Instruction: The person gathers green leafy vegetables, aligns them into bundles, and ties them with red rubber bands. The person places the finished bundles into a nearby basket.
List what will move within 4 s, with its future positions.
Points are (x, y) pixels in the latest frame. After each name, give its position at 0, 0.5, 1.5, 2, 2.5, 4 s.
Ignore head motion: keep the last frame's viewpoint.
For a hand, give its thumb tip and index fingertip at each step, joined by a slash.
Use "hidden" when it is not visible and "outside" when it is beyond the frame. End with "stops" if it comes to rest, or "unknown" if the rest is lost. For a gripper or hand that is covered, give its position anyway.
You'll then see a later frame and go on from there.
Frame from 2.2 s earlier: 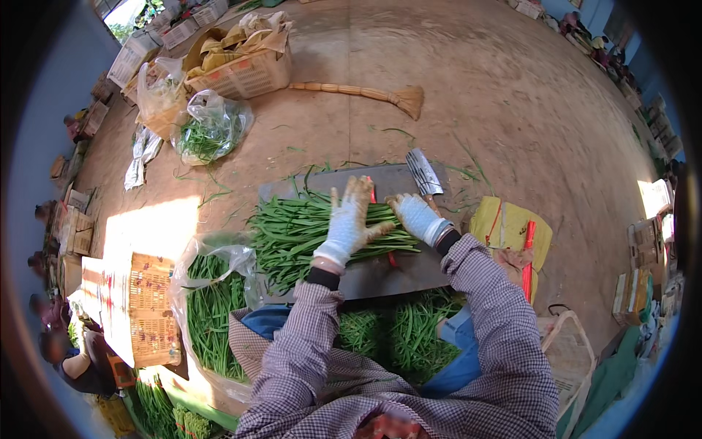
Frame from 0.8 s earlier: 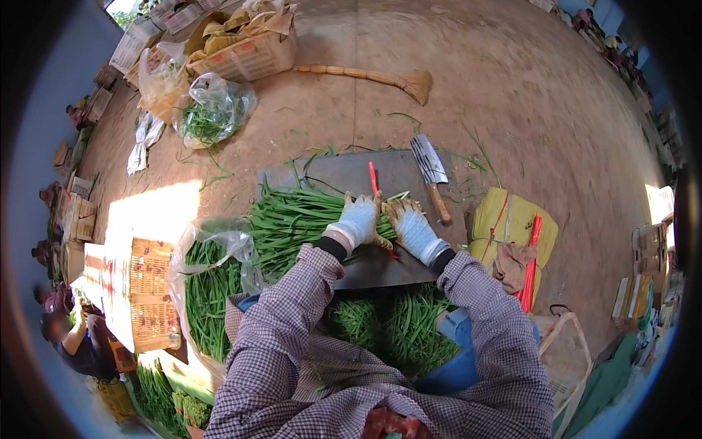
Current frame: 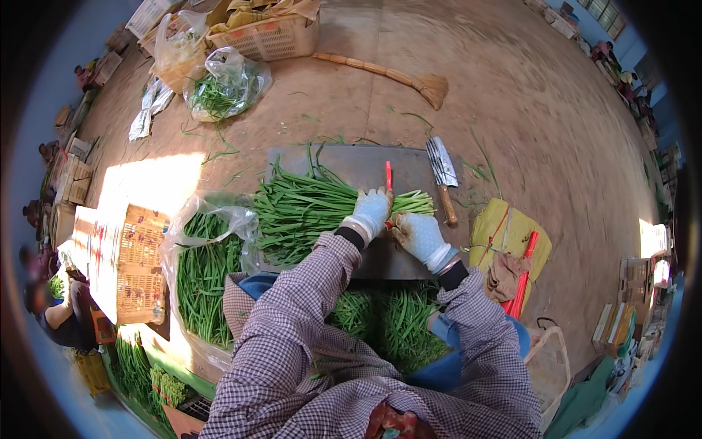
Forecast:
bundle of green leafy stalks: (332, 209) (331, 214) (329, 225) (333, 229) (327, 225) (331, 234)
red tie strip: (388, 187) (395, 192) (407, 230) (398, 238) (397, 240) (394, 227)
left hand: (386, 221)/(387, 194) (394, 240)/(389, 209) (395, 249)/(396, 220) (396, 248)/(392, 228) (388, 257)/(390, 223) (386, 260)/(388, 228)
right hand: (393, 230)/(398, 226) (390, 181)/(394, 178) (400, 240)/(409, 229) (399, 231)/(405, 228) (403, 238)/(407, 230) (396, 208)/(401, 205)

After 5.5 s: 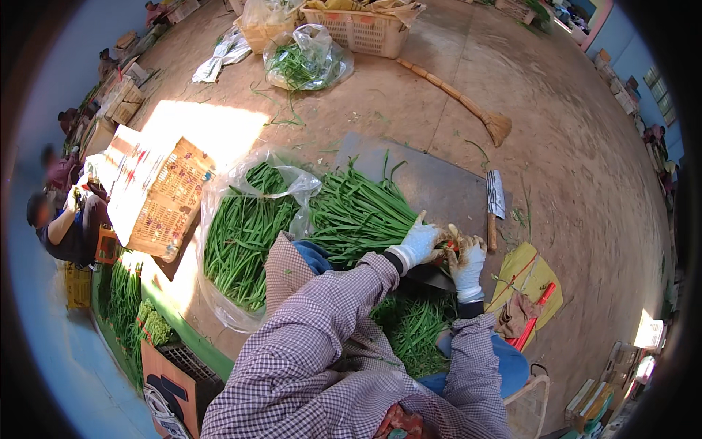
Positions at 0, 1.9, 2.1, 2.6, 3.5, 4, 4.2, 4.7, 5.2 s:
bundle of green leafy stalks: (378, 219) (390, 221) (386, 221) (387, 219) (384, 218) (380, 219) (389, 219) (400, 224) (392, 214)
red tie strip: (450, 244) (449, 236) (448, 241) (450, 242) (454, 244) (444, 248) (444, 245) (443, 246) (418, 235)
left hand: (441, 253)/(442, 237) (445, 252)/(445, 241) (443, 240)/(443, 236) (450, 252)/(452, 240) (441, 250)/(442, 242) (424, 219)/(427, 212) (384, 207)/(385, 200) (363, 160)/(349, 146) (438, 256)/(452, 224)
right hand: (448, 248)/(458, 234) (451, 230)/(454, 228) (457, 241)/(460, 239) (455, 238)/(457, 231) (459, 247)/(463, 248) (448, 260)/(457, 255) (448, 258)/(458, 252) (468, 245)/(474, 241) (486, 243)/(495, 238)

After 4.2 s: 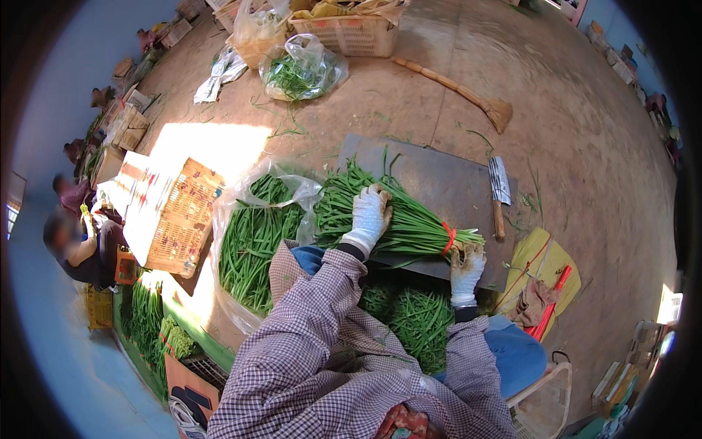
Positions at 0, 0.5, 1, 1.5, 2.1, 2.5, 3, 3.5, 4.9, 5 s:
bundle of green leafy stalks: (393, 217) (403, 221) (395, 212) (374, 219) (372, 219) (373, 215) (373, 204) (375, 224) (400, 237) (401, 237)
red tie strip: (450, 238) (449, 239) (423, 231) (400, 224) (399, 224) (398, 220) hidden hidden (407, 258) (407, 257)
cleaver with wooden handle: (499, 189) (499, 189) (501, 196) (468, 263) (465, 250) (460, 243) (483, 258) (484, 235) stops
left hand: (387, 206)/(387, 199) (361, 162)/(345, 150) (446, 249)/(457, 216) (430, 252)/(440, 223) (432, 248)/(439, 229) (427, 246)/(435, 227) (426, 251)/(435, 206) (411, 289)/(413, 280) (400, 253)/(426, 254) (403, 251)/(428, 251)
right hand: (455, 251)/(464, 244) (474, 236)/(479, 231) (494, 232)/(503, 226) (455, 281)/(462, 276) (452, 281)/(458, 280) (443, 269)/(448, 271) (462, 273)/(468, 272) (411, 247)/(413, 210) (423, 310)/(428, 303) (428, 313)/(434, 309)

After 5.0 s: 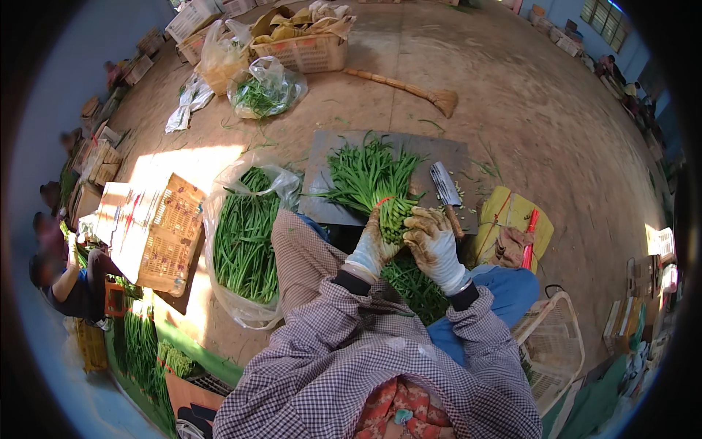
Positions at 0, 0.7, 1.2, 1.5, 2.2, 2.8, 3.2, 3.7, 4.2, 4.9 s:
bundle of green leafy stalks: (375, 187) (382, 180) (383, 177) (385, 178) (404, 209) (420, 228) (418, 232) (429, 236) (433, 247) (475, 194)
red tie strip: (383, 202) (389, 190) (392, 186) (390, 189) hidden hidden (407, 263) (408, 268) (442, 218) (480, 151)
left hand: (379, 207)/(401, 203) (387, 194)/(413, 191) (391, 190)/(412, 187) (388, 192)/(410, 192) (414, 237)/(401, 190) (435, 244)/(423, 205) (432, 246)/(432, 208) (435, 257)/(436, 220) (433, 265)/(438, 230) (452, 226)/(450, 195)
right hand: (411, 237)/(415, 231) (435, 240)/(446, 239) (440, 217)/(448, 210) (422, 224)/(440, 180) (400, 227)/(422, 173) (451, 204)/(457, 193) (451, 197)/(457, 170) (474, 186)/(473, 179) (457, 199)/(452, 200) (468, 202)/(474, 184)

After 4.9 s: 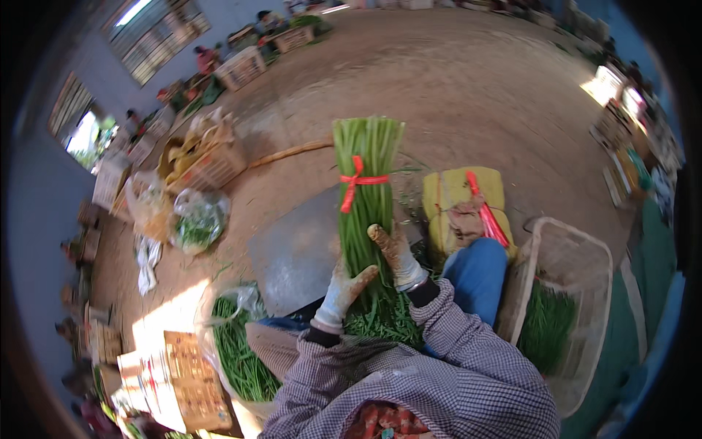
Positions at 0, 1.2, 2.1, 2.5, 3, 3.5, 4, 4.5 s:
bundle of green leafy stalks: (367, 225) (561, 298) (545, 305) (549, 291) stops
red tie strip: (356, 181) (559, 277) (541, 276) stops
cleaver with wooden handle: (359, 223) (359, 223) (359, 223) (359, 223) (359, 223) (358, 201) stops
left hand: (366, 265)/(350, 240) (339, 252)/(344, 246) (362, 272)/(369, 269) (357, 282)/(364, 282) (347, 281)/(353, 278) (339, 221)/(325, 213) (396, 353)/(402, 334) (387, 328)/(387, 325)
right hand: (361, 240)/(363, 217) (544, 309)/(569, 294) (518, 343)/(533, 330) (531, 342)/(533, 349) (442, 220)/(441, 210) (386, 226)/(377, 202) (395, 210)/(395, 198) (493, 224)/(498, 223)

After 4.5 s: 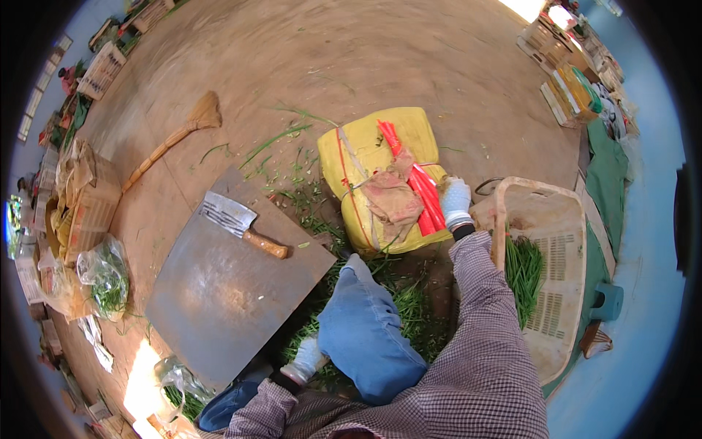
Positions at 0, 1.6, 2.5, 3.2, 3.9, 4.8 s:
red tie strip: hidden hidden (248, 268) (211, 335) (190, 318) (190, 318)
large clear plastic bag of greens: (183, 395) (183, 395) (183, 395) (183, 395) (183, 395) (229, 396)
left hand: (335, 348)/(333, 342) (307, 349)/(307, 335) (267, 395)/(282, 373) (209, 395)/(215, 384) outside (292, 427)/(293, 427)
right hand: (438, 187)/(444, 184) (406, 198)/(411, 202) (298, 377)/(299, 377) (238, 423)/(220, 425) outside (259, 429)/(252, 437)

